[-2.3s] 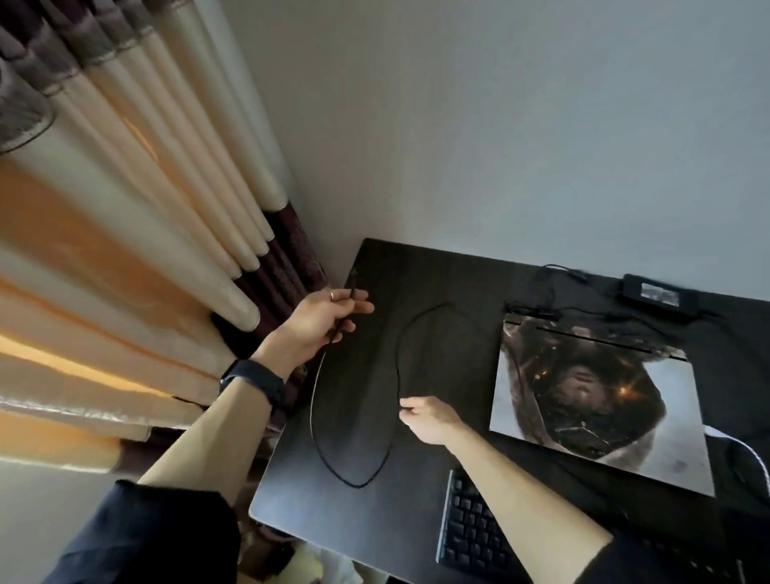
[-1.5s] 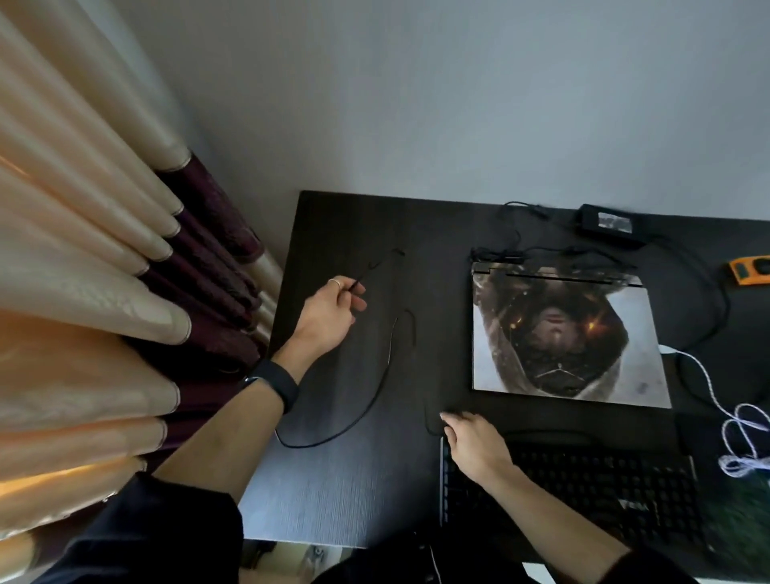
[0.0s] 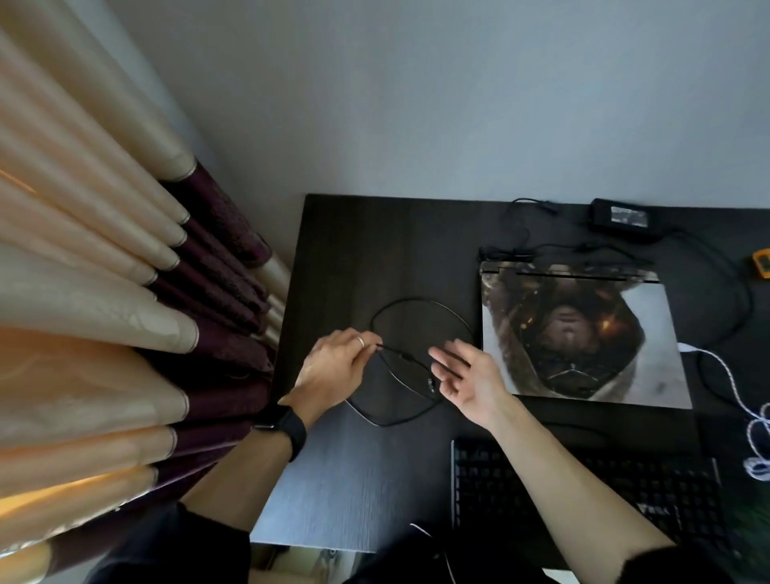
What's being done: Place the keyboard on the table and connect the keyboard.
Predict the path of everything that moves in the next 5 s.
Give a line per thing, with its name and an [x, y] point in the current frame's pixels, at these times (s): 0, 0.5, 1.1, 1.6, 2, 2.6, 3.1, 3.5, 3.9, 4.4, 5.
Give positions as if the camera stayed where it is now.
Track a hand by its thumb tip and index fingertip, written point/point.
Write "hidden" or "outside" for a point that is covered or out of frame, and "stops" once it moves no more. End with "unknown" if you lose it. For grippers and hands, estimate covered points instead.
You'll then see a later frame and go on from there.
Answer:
black keyboard USB cable: [403, 373] [400, 373] [402, 363] [406, 364] [398, 360] [392, 371] [392, 372] [393, 372] [386, 368] [379, 366] [374, 359]
left hand: [372, 345]/[378, 343] [360, 343]/[367, 338] [423, 359]/[424, 343] [421, 362]/[422, 341] [427, 372]/[427, 360] [457, 347]/[456, 337] [457, 338]/[457, 325] [464, 337]/[467, 326] [465, 333]/[469, 323] [467, 338]/[470, 326] [470, 338]/[470, 326]
right hand: [453, 345]/[440, 347] [439, 364]/[431, 369] [432, 363]/[435, 353] [427, 366]/[428, 347] [443, 381]/[440, 365] [487, 361]/[499, 334] [493, 338]/[494, 314] stops

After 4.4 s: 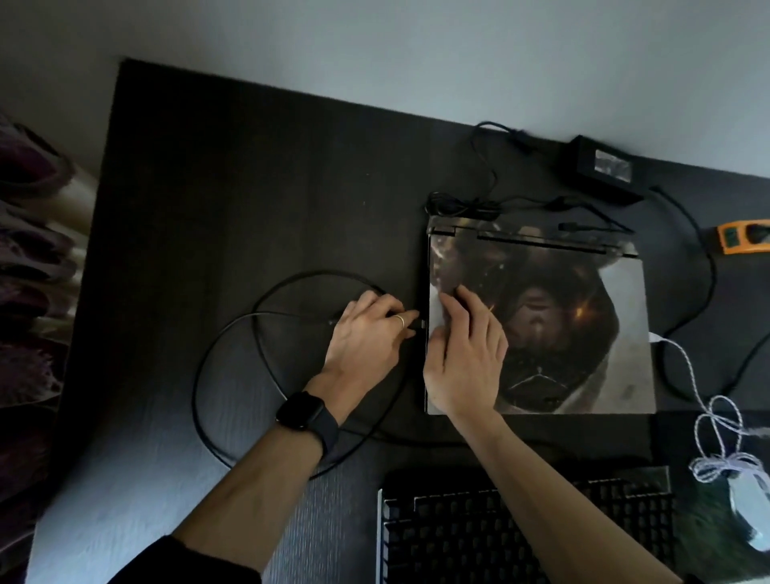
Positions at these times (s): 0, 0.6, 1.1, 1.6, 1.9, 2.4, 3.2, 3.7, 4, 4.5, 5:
black keyboard: [523, 536] [523, 536] [523, 536] [523, 536] [518, 528] [531, 522] [553, 530] [567, 543] [569, 569] stops
left hand: [405, 331]/[411, 313] [409, 330]/[411, 311] [364, 316]/[360, 271] [370, 406]/[372, 351] [388, 501]/[378, 437] [452, 583]/[373, 565] outside/[386, 540] outside/[399, 555] outside/[461, 577] outside outside
right hand: [443, 331]/[449, 300] [446, 332]/[452, 302] [445, 335]/[452, 303] [452, 368]/[451, 330] [555, 527]/[571, 490] [651, 583]/[672, 542] [660, 580]/[674, 540] [658, 582]/[682, 539] outside/[631, 558] outside outside

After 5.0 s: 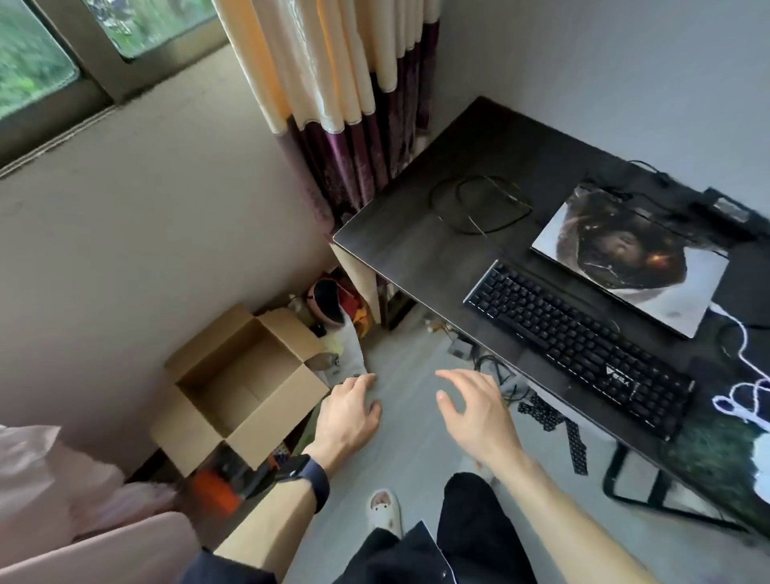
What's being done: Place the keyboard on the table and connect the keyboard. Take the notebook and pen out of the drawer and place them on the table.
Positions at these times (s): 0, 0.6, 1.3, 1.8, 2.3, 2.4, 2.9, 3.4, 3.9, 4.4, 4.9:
left hand: [376, 401]/[374, 375] outside unknown
right hand: [442, 393]/[439, 373] outside unknown

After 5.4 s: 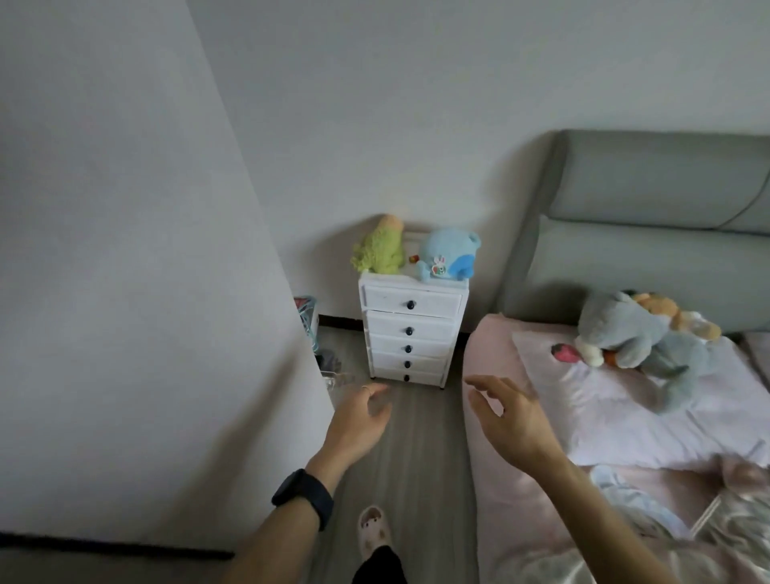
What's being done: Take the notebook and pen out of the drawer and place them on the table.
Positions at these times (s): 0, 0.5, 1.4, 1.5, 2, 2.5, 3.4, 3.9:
purple illustrated notebook: hidden hidden hidden hidden [390, 300] [390, 300] [393, 316] [398, 323]
black pen: hidden hidden hidden hidden [412, 278] [412, 278] [416, 299] [423, 299]
left hand: [390, 406]/[390, 389] [406, 315]/[408, 315] [412, 301]/[415, 305] [413, 302]/[416, 305] [406, 328]/[407, 325] [405, 335]/[407, 340] [392, 308]/[371, 306] [392, 316]/[370, 320]
right hand: [470, 395]/[463, 381] [448, 331]/[451, 331] [447, 307]/[451, 287] [444, 305]/[451, 287] [431, 310]/[450, 284] [433, 314]/[449, 281] [419, 315]/[425, 318] [430, 320]/[435, 322]

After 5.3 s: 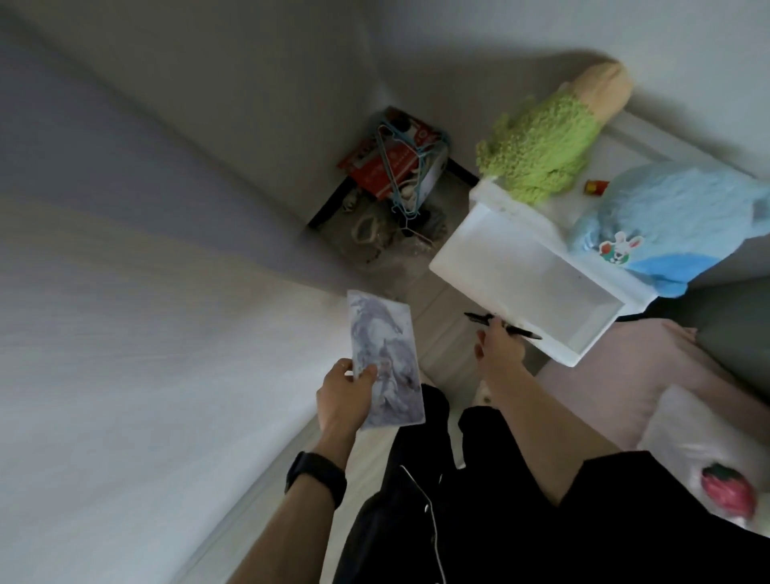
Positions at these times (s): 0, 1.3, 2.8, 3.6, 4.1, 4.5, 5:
purple illustrated notebook: [386, 359] [301, 516] outside outside outside outside outside
black pen: [502, 325] [372, 460] outside outside outside outside outside
left hand: [372, 364]/[364, 369] [281, 537]/[284, 533] outside outside outside outside outside
right hand: [493, 320]/[488, 321] [380, 440]/[394, 428] outside outside outside outside outside

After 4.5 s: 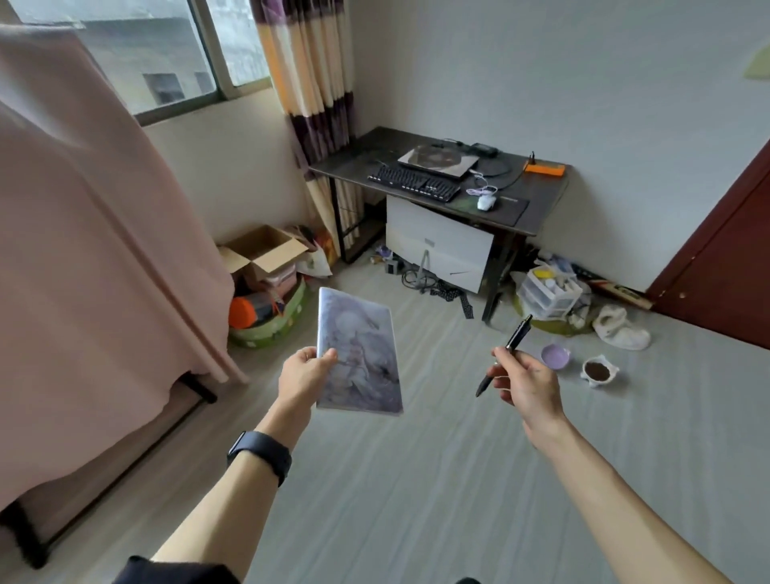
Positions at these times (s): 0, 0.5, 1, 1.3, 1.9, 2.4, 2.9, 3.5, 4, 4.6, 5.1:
purple illustrated notebook: [359, 353] [324, 243] [315, 190] [323, 163] [345, 156] [349, 164] [351, 162] [342, 161] stops
black pen: [504, 355] [418, 233] [388, 187] [382, 167] [378, 156] [371, 152] [362, 154] [360, 156] [360, 163] stops
left hand: [336, 351]/[336, 358] [310, 241]/[310, 248] [305, 186]/[305, 191] [314, 159]/[314, 164] [337, 154]/[336, 157] [340, 155]/[335, 164] [344, 155]/[340, 162] [334, 154]/[332, 159] [338, 157]/[335, 163] stops
right hand: [494, 349]/[491, 362] [413, 230]/[414, 241] [385, 186]/[386, 193] [379, 163]/[379, 173] [376, 154]/[378, 161] [370, 150]/[369, 154] [361, 151]/[360, 156] [359, 155]/[357, 157] [359, 162]/[360, 164] [358, 165]/[362, 168] [358, 167]/[361, 170]

